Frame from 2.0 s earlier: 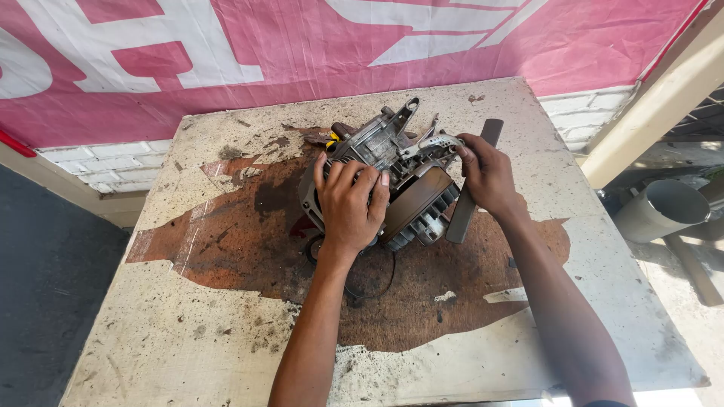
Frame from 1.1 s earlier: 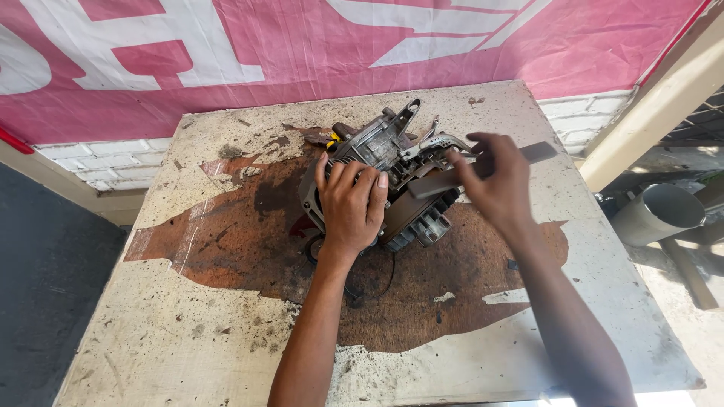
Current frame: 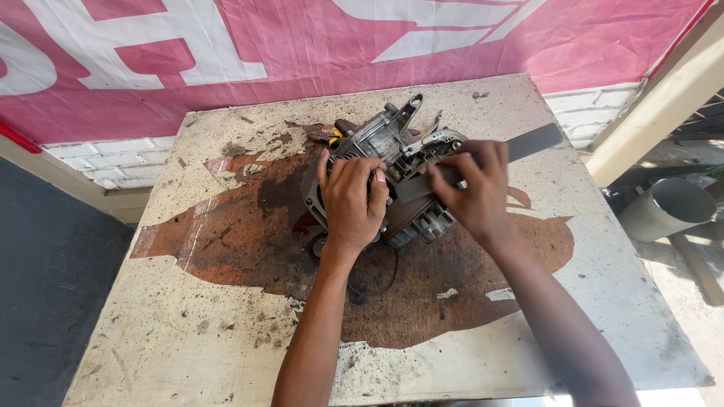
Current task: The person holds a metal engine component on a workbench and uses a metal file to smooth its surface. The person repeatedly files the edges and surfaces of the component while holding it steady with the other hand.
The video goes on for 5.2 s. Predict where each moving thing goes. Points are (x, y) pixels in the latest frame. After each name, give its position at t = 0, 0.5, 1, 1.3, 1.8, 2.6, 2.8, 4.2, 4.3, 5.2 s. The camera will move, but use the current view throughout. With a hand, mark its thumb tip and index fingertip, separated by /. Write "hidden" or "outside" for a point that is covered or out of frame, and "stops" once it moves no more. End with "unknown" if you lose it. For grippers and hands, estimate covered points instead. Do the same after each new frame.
long flat dark gray metal file: (480, 163) (492, 162) (457, 174) (478, 168) (477, 180) (463, 183) (478, 166) (479, 169) (506, 160) (467, 184)
right hand: (429, 163)/(444, 160) (441, 159)/(455, 161) (402, 183)/(416, 183) (432, 164)/(446, 166) (421, 174)/(435, 183) (406, 185)/(421, 194) (434, 163)/(447, 171) (442, 163)/(456, 176) (471, 146)/(482, 164) (432, 168)/(443, 183)

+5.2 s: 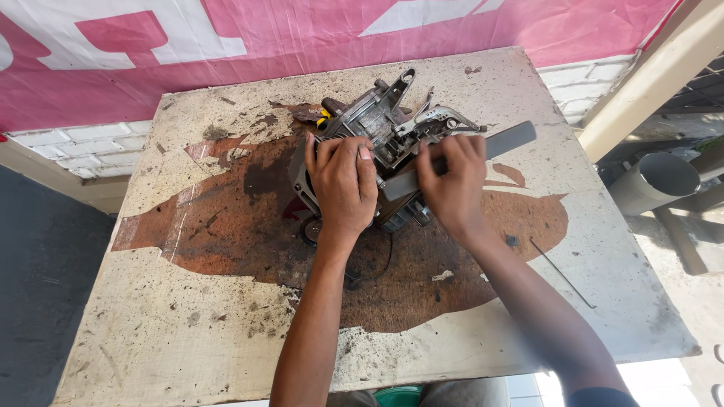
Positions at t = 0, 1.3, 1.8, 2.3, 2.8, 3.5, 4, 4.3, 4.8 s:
long flat dark gray metal file: (458, 161) (477, 143) (465, 147) (472, 150) (508, 151) (462, 170) (466, 169) (497, 155) (528, 137)
right hand: (421, 145)/(433, 161) (436, 126)/(448, 147) (428, 132)/(441, 151) (438, 136)/(448, 154) (478, 128)/(485, 144) (434, 163)/(442, 164) (442, 157)/(463, 140) (483, 138)/(504, 126) (525, 112)/(534, 104)

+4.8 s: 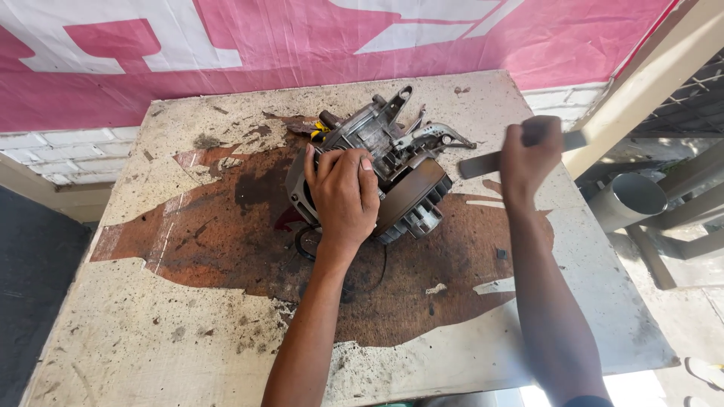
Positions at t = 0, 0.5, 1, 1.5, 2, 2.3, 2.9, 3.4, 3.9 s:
long flat dark gray metal file: (521, 154) (458, 155) (448, 152) (448, 157) (445, 155) (482, 137) (492, 134) (473, 139) (458, 145)
left hand: (360, 159)/(372, 160) (404, 182)/(383, 167) (407, 188)/(389, 180) (406, 188)/(388, 182) (418, 210)/(392, 183) (400, 180)/(368, 174) (389, 167)/(369, 177) (381, 164)/(371, 173) (375, 162)/(372, 165)
right hand: (518, 130)/(527, 123) (427, 144)/(442, 131) (445, 118)/(498, 99) (421, 158)/(436, 136) (405, 203)/(400, 175) (427, 180)/(428, 146) (427, 182)/(432, 148) (398, 192)/(405, 156) (389, 202)/(394, 166)

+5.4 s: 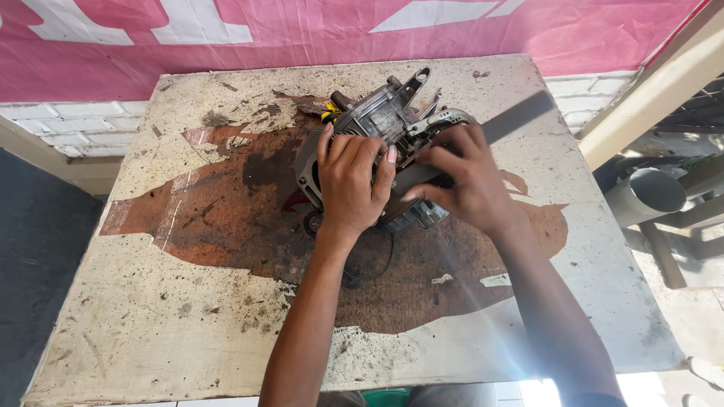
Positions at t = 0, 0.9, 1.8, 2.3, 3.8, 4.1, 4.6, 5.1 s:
long flat dark gray metal file: (473, 142) (469, 148) (489, 129) (478, 133) (472, 132) (492, 125) (485, 130) (469, 143)
right hand: (400, 200)/(416, 164) (414, 188)/(419, 156) (414, 186)/(424, 141) (406, 188)/(419, 158) (402, 195)/(416, 158) (424, 177)/(438, 144) (402, 192)/(415, 161) (394, 199)/(407, 171)

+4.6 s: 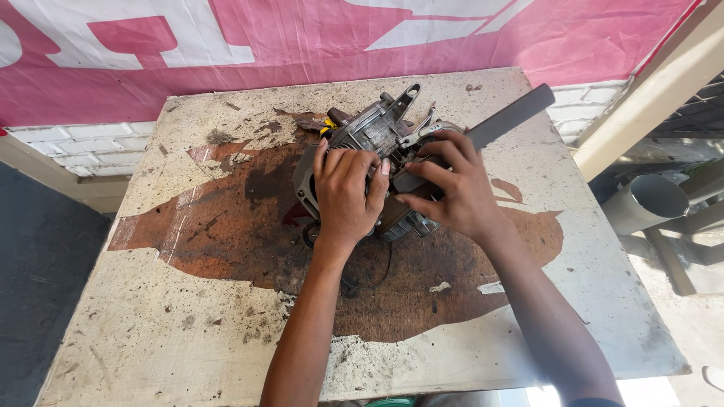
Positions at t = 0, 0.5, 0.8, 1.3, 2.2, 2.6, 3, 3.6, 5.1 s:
long flat dark gray metal file: (473, 139) (458, 152) (483, 144) (453, 155) (468, 143) (479, 142) (485, 139) (480, 144) (477, 148)
left hand: (385, 163)/(378, 166) (384, 162)/(378, 165) (385, 162)/(378, 166) (383, 161)/(378, 164) (376, 163)/(379, 166) (357, 160)/(382, 159) (364, 159)/(380, 160) (367, 159)/(379, 157) (371, 162)/(380, 157)
right hand: (395, 200)/(408, 170) (388, 208)/(400, 180) (402, 196)/(414, 168) (381, 216)/(391, 190) (398, 200)/(409, 168) (404, 190)/(421, 161) (409, 187)/(427, 157) (404, 192)/(421, 165) (394, 191)/(416, 167)

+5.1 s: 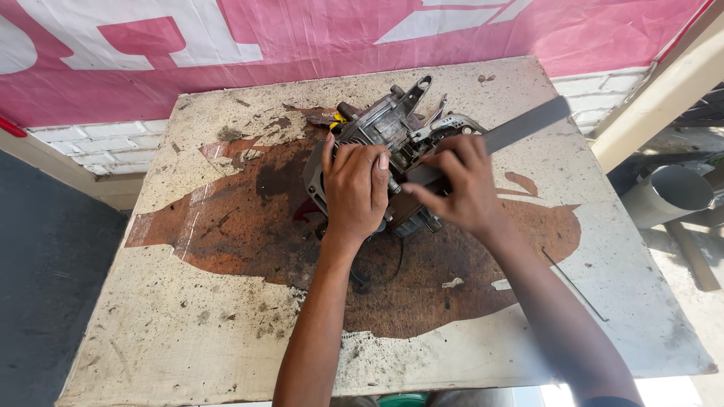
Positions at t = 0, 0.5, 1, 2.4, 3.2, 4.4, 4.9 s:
long flat dark gray metal file: (486, 142) (496, 137) (490, 147) (485, 145) (496, 142) (484, 146) (540, 134)
right hand: (402, 187)/(424, 162) (418, 173)/(442, 151) (403, 184)/(427, 161) (406, 196)/(427, 174) (421, 184)/(435, 162) (402, 196)/(417, 169) (486, 138)/(504, 157)

